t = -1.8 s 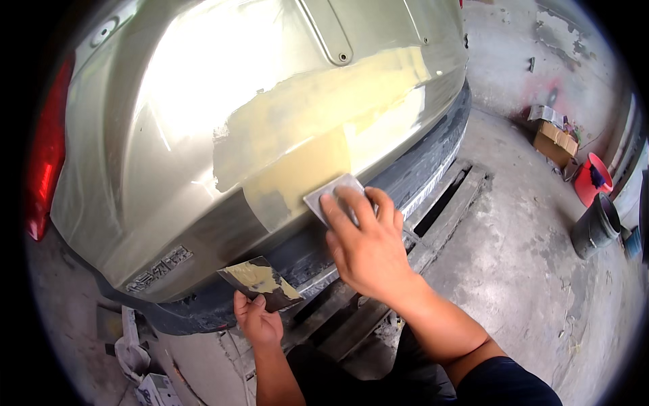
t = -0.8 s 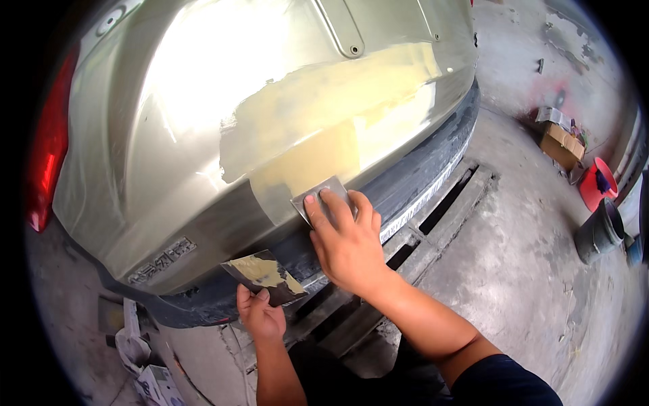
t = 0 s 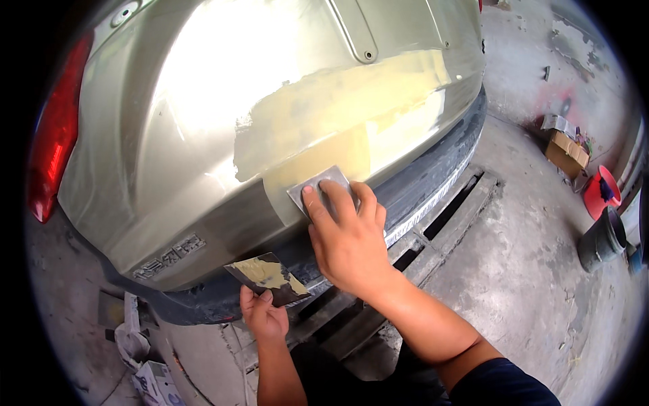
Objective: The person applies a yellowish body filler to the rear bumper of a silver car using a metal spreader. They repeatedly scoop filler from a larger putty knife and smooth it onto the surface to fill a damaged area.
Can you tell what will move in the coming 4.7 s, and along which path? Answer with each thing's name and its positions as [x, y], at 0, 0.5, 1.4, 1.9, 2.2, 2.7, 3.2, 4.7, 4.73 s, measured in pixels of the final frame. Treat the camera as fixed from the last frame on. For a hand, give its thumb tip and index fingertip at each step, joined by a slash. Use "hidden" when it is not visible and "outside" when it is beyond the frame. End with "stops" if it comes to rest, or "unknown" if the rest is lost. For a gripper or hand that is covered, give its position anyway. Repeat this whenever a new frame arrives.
small metal spreader: [322, 196] [364, 173] [338, 167] [331, 166] [372, 149] [365, 151] [342, 162] [374, 244] [371, 245]
larger metal putty knife with yellow filler: [267, 279] [267, 278] [269, 278] [271, 278] [266, 281] [268, 280] [267, 279] [306, 267] [307, 267]
left hand: [267, 296]/[256, 270] [266, 295]/[257, 270] [268, 296]/[259, 271] [269, 295]/[259, 270] [267, 297]/[257, 272] [267, 296]/[256, 271] [267, 296]/[257, 272] [312, 296]/[296, 264] [315, 296]/[299, 263]
right hand: [319, 229]/[311, 189] [357, 207]/[357, 167] [331, 196]/[335, 155] [325, 195]/[325, 153] [360, 171]/[365, 134] [350, 180]/[356, 141] [335, 194]/[337, 152] [378, 281]/[369, 248] [374, 287]/[365, 254]

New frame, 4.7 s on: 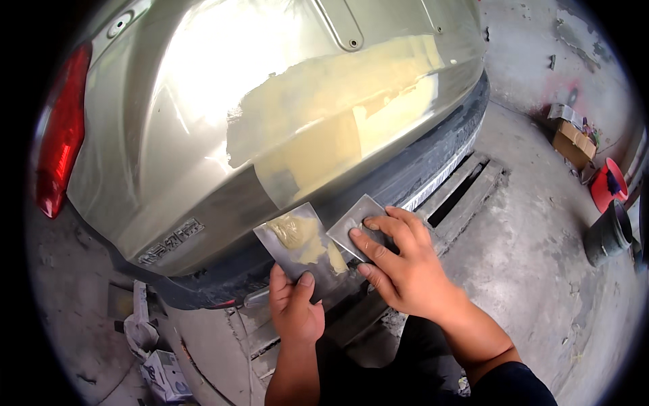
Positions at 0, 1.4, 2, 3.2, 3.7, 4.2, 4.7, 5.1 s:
small metal spreader: [362, 227] [367, 121] [360, 141] [386, 125] [377, 137] [382, 168] [361, 264] [403, 141]
larger metal putty knife with yellow filler: [301, 249] [275, 255] [275, 257] [276, 254] [274, 258] [274, 256] [302, 240] [273, 250]
left hand: [308, 277]/[294, 246] [275, 271]/[268, 253] [276, 275]/[266, 251] [275, 271]/[267, 251] [275, 278]/[264, 252] [274, 274]/[263, 250] [316, 275]/[305, 246] [273, 269]/[264, 244]
right hand: [366, 269]/[355, 236] [368, 154]/[362, 119] [356, 173]/[350, 138] [383, 155]/[381, 120] [375, 168]/[370, 135] [384, 197]/[374, 164] [369, 304]/[352, 278] [394, 167]/[397, 129]

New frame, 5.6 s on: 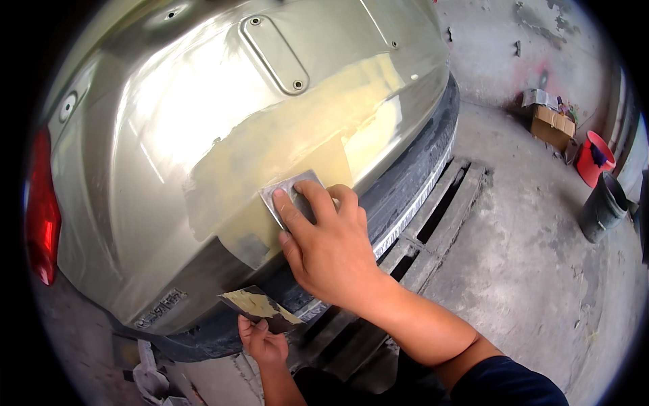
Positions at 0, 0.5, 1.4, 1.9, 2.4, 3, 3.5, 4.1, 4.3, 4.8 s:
small metal spreader: [294, 201] [303, 197] [316, 177] [325, 187] [339, 217] [324, 230] [329, 190] [327, 249] [350, 265] [330, 285]
larger metal putty knife with yellow filler: [261, 309] [262, 308] [261, 307] [262, 309] [261, 307] [264, 308] [262, 306] [259, 304] [259, 301] [278, 294]
left hand: [263, 326]/[252, 303] [263, 325]/[253, 304] [264, 324]/[253, 303] [264, 325]/[253, 305] [263, 323]/[252, 302] [267, 324]/[255, 304] [264, 322]/[253, 301] [263, 320]/[250, 302] [268, 322]/[252, 301] [289, 319]/[278, 296]
right hand: [293, 235]/[287, 194] [300, 232]/[296, 191] [323, 207]/[312, 168] [324, 222]/[316, 185] [342, 247]/[329, 214] [326, 260]/[315, 227] [332, 227]/[324, 186] [331, 280]/[319, 247] [354, 297]/[341, 266] [345, 316]/[325, 294]

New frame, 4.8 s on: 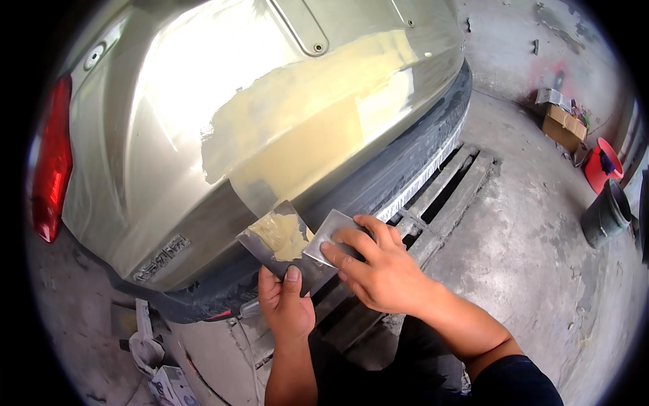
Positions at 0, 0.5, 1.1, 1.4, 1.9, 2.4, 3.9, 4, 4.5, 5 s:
small metal spreader: [335, 240] [336, 232] [392, 119] [378, 102] [373, 101] [378, 141] [378, 151] [375, 128] [360, 167] [363, 128]
larger metal putty knife with yellow filler: [283, 245] [304, 227] [288, 235] [287, 241] [287, 242] [287, 242] [287, 236] stops
left hand: [291, 271]/[282, 248] [321, 266]/[308, 234] [288, 254]/[277, 232] [288, 261]/[277, 237] [286, 261]/[276, 237] [286, 259]/[276, 237] [286, 254]/[276, 231] [286, 258]/[278, 232] stops
right hand: [347, 273]/[329, 247] [349, 272]/[331, 242] [395, 150]/[389, 115] [383, 133]/[374, 99] [376, 133]/[367, 99] [379, 169]/[370, 139] [381, 180]/[372, 150] [376, 160]/[370, 127] [358, 195]/[350, 165] [363, 161]/[356, 127]

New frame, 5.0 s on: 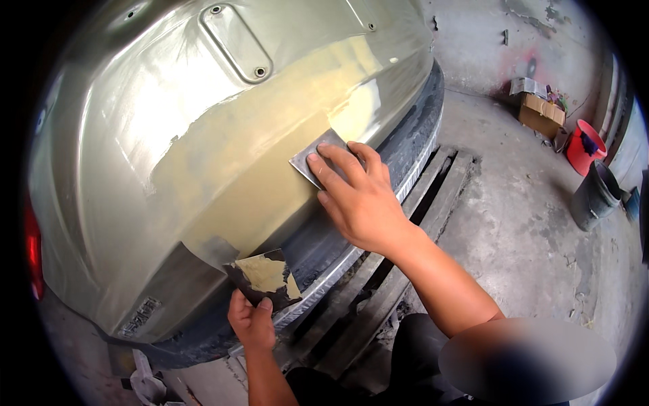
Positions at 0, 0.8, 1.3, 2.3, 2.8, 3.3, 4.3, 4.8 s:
small metal spreader: [323, 159] [312, 181] [343, 168] [340, 141] [361, 191] [329, 261] [409, 222] [379, 138]
larger metal putty knife with yellow filler: [262, 281] [264, 283] [261, 282] [261, 282] [262, 277] [288, 278] [283, 283] [265, 288]
left hand: [266, 304]/[253, 277] [266, 303]/[252, 280] [264, 304]/[252, 279] [266, 307]/[253, 280] [264, 299]/[251, 275] [297, 306]/[285, 275] [277, 307]/[274, 282] [266, 309]/[254, 280]
right hand: [328, 196]/[315, 160] [315, 217]/[301, 179] [349, 201]/[335, 163] [344, 174]/[333, 139] [365, 224]/[355, 190] [340, 302]/[324, 271] [442, 221]/[408, 191] [390, 170]/[377, 127]

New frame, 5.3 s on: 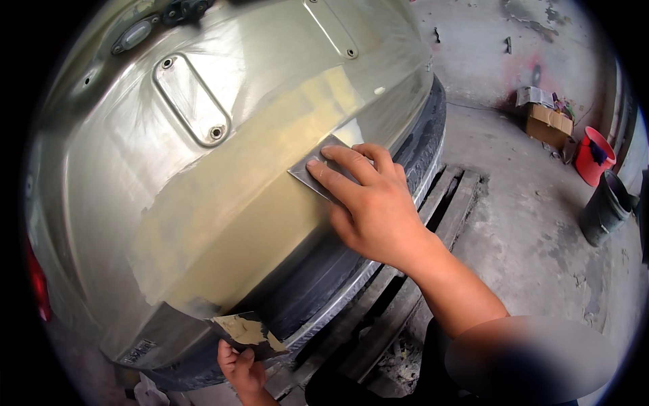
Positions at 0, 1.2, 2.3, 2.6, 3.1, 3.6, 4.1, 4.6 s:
small metal spreader: [323, 167] [345, 214] [322, 192] [338, 222] [349, 159] [348, 162] [334, 169] [370, 234]
larger metal putty knife with yellow filler: [247, 335] [241, 344] [265, 324] [268, 322] [269, 315] [270, 316] [267, 319] [268, 325]
left hand: [248, 354]/[234, 326] [246, 365]/[226, 331] [270, 340]/[252, 316] [275, 341]/[258, 315] [275, 335]/[258, 310] [275, 334]/[259, 308] [275, 338]/[256, 315] [291, 349]/[256, 329]
right hand: [340, 203]/[317, 167] [356, 244]/[334, 214] [330, 226]/[312, 188] [344, 252]/[325, 221] [350, 184]/[345, 141] [338, 191]/[338, 149] [329, 206]/[326, 160] [376, 277]/[357, 239]

